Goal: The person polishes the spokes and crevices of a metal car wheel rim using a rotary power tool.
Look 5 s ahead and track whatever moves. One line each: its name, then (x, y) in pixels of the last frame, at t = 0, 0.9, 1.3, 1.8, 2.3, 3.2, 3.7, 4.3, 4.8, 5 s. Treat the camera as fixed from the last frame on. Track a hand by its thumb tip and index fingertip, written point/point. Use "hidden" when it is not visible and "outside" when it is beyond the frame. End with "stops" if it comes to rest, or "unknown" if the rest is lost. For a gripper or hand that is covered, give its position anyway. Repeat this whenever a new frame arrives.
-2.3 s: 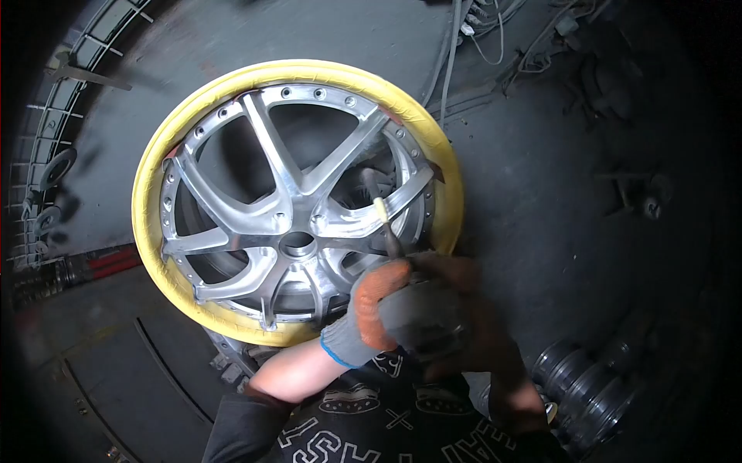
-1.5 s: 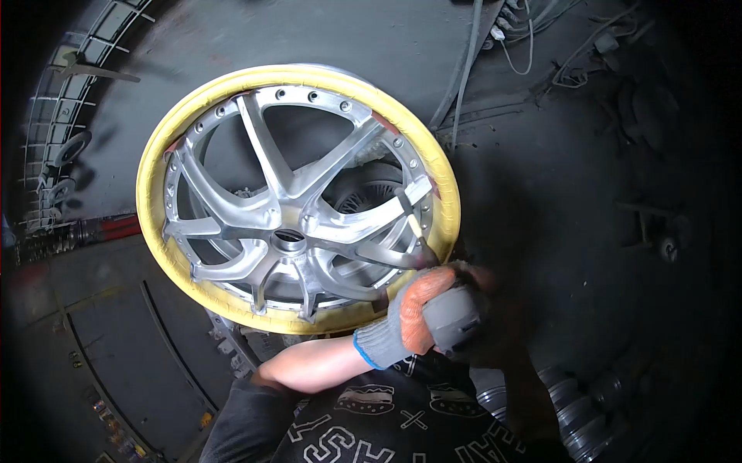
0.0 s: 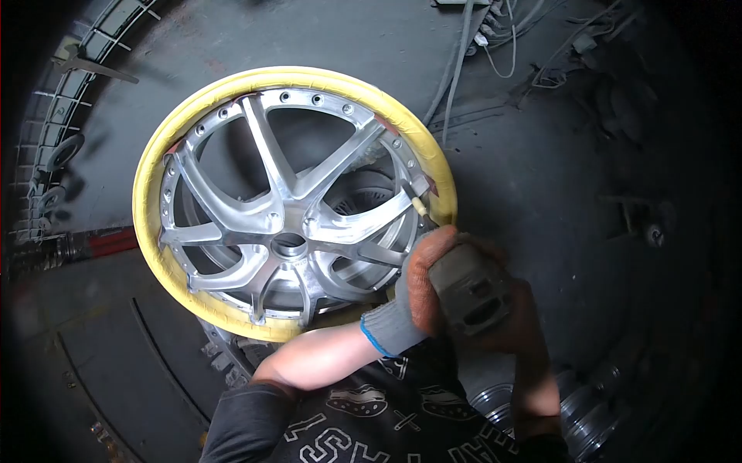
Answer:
gray rotary power tool with sanding bit: (466, 284) (359, 328) (380, 329) (463, 287) (385, 320) (477, 291) (482, 288) (414, 333) (446, 319) (472, 300)
left hand: (450, 239)/(482, 244) (343, 283)/(364, 288) (368, 278)/(397, 291) (434, 246)/(462, 245) (365, 288)/(387, 285) (455, 350)/(486, 291) (457, 342)/(484, 297) (392, 379)/(412, 358) (426, 351)/(447, 331) (448, 307)/(467, 300)
right hand: (450, 330)/(464, 252) (349, 363)/(365, 295) (364, 364)/(378, 294) (451, 330)/(460, 253) (391, 361)/(405, 277) (462, 325)/(457, 269) (465, 300)/(476, 248) (410, 352)/(410, 293) (435, 329)/(436, 266) (452, 315)/(455, 257)

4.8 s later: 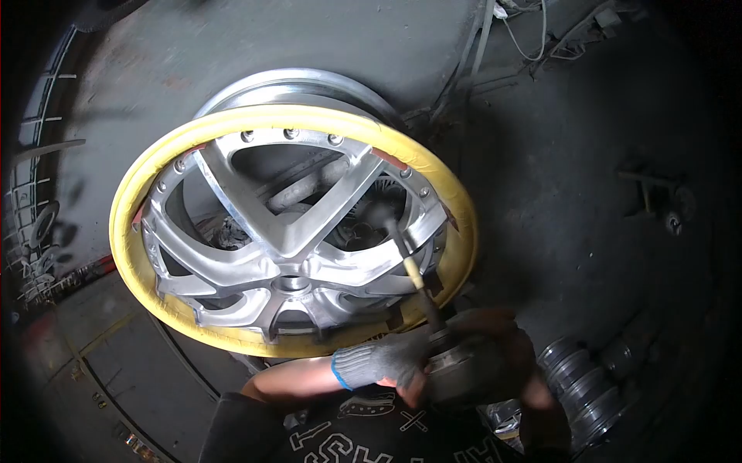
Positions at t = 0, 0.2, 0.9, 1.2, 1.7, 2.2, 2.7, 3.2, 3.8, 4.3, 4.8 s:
gray rotary power tool with sanding bit: (459, 363) (487, 345) (427, 373) (390, 381) (470, 353) (468, 358) (397, 384) (466, 351) (460, 359) (389, 383) (426, 372)
left hand: (437, 385)/(461, 359) (463, 344)/(483, 332) (403, 354)/(423, 353) (365, 364)/(411, 348) (441, 305)/(436, 362) (438, 331)/(459, 347) (371, 361)/(404, 355) (427, 341)/(458, 329) (432, 343)/(467, 325) (357, 370)/(394, 348) (394, 355)/(427, 341)
right hand: (445, 389)/(450, 328) (464, 369)/(472, 312) (414, 398)/(415, 347) (393, 405)/(400, 347) (448, 391)/(447, 328) (445, 384)/(447, 331) (393, 408)/(403, 359) (449, 387)/(458, 329) (449, 379)/(446, 336) (379, 402)/(394, 361) (403, 399)/(407, 351)

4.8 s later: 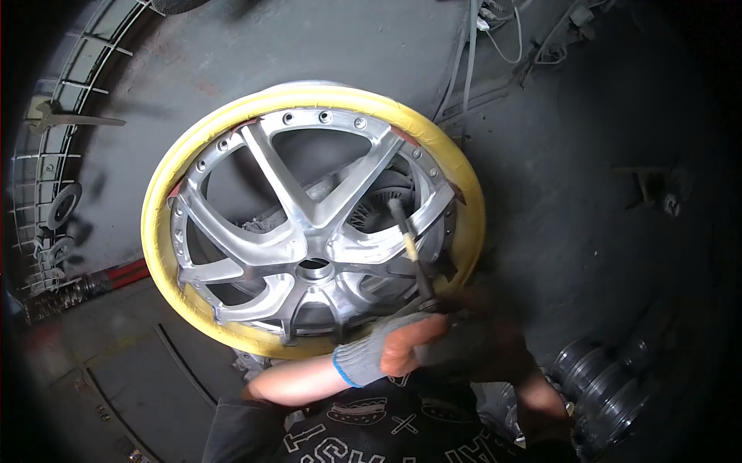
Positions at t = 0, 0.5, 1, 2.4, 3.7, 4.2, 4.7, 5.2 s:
gray rotary power tool with sanding bit: (452, 336) (492, 306) (425, 358) (473, 329) (515, 289) (499, 320) (409, 362) (479, 326)
left hand: (419, 325)/(449, 312) (478, 294)/(496, 284) (394, 347)/(423, 336) (458, 325)/(473, 299) (510, 274)/(512, 239) (484, 324)/(489, 297) (385, 338)/(401, 332) (460, 297)/(479, 283)
right hand: (433, 363)/(434, 306) (488, 334)/(493, 266) (417, 379)/(427, 329) (464, 358)/(473, 296) (505, 325)/(505, 264) (483, 349)/(487, 289) (407, 381)/(421, 336) (463, 360)/(472, 299)

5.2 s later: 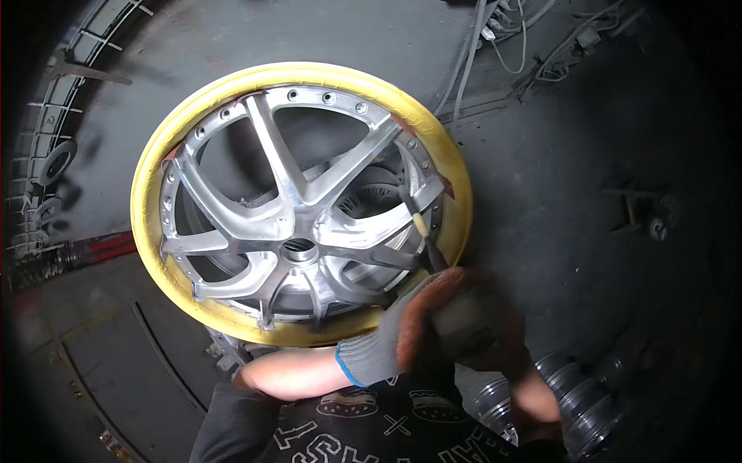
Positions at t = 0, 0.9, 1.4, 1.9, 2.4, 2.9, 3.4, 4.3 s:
gray rotary power tool with sanding bit: (461, 317) (401, 352) (437, 333) (480, 297) (393, 347) (475, 297) (460, 310) (501, 300)
left hand: (444, 286)/(464, 275) (381, 334)/(397, 326) (416, 311)/(435, 299) (463, 265)/(490, 264) (381, 336)/(397, 316) (454, 267)/(480, 260) (430, 285)/(452, 267) (469, 329)/(502, 287)
right hand: (443, 351)/(456, 289) (392, 371)/(408, 323) (417, 356)/(432, 299) (470, 332)/(483, 268) (397, 369)/(411, 327) (461, 344)/(473, 275) (450, 348)/(455, 296) (474, 339)/(472, 298)

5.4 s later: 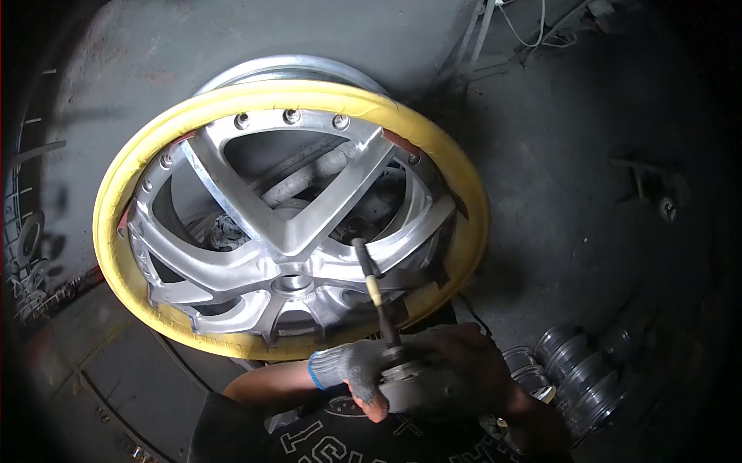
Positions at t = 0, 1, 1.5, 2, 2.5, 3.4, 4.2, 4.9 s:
gray rotary power tool with sanding bit: (415, 382) (496, 345) (419, 376) (495, 337) (403, 383) (436, 377) (478, 350) (464, 361)
left hand: (367, 414)/(401, 398) (482, 340)/(492, 339) (376, 360)/(401, 363) (433, 289)/(467, 337) (377, 363)/(419, 359) (375, 374)/(446, 355) (423, 364)/(494, 323) (382, 369)/(459, 339)
right hand: (418, 393)/(414, 343) (484, 367)/(490, 303) (417, 406)/(428, 347) (477, 370)/(508, 295) (414, 408)/(424, 350) (430, 406)/(444, 340) (469, 383)/(489, 314) (454, 406)/(489, 331)

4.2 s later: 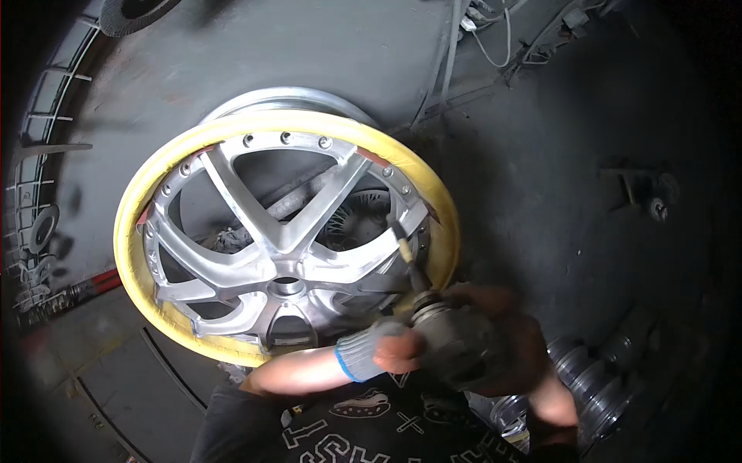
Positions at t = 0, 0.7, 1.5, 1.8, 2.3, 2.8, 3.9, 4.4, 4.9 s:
gray rotary power tool with sanding bit: (451, 336) (439, 347) (392, 373) (459, 357) (496, 323) (428, 382) (472, 354) (510, 317) (476, 354)
left hand: (397, 344)/(469, 316) (365, 360)/(438, 333) (378, 356)/(403, 341) (411, 343)/(438, 330) (467, 336)/(492, 288) (397, 406)/(469, 349) (446, 369)/(500, 318) (449, 308)/(509, 278) (448, 367)/(501, 307)
right hand: (445, 369)/(456, 299) (430, 387)/(450, 307) (393, 403)/(401, 351) (443, 400)/(458, 332) (482, 363)/(494, 290) (433, 409)/(437, 346) (472, 390)/(466, 333) (498, 367)/(505, 280) (479, 386)/(474, 315)

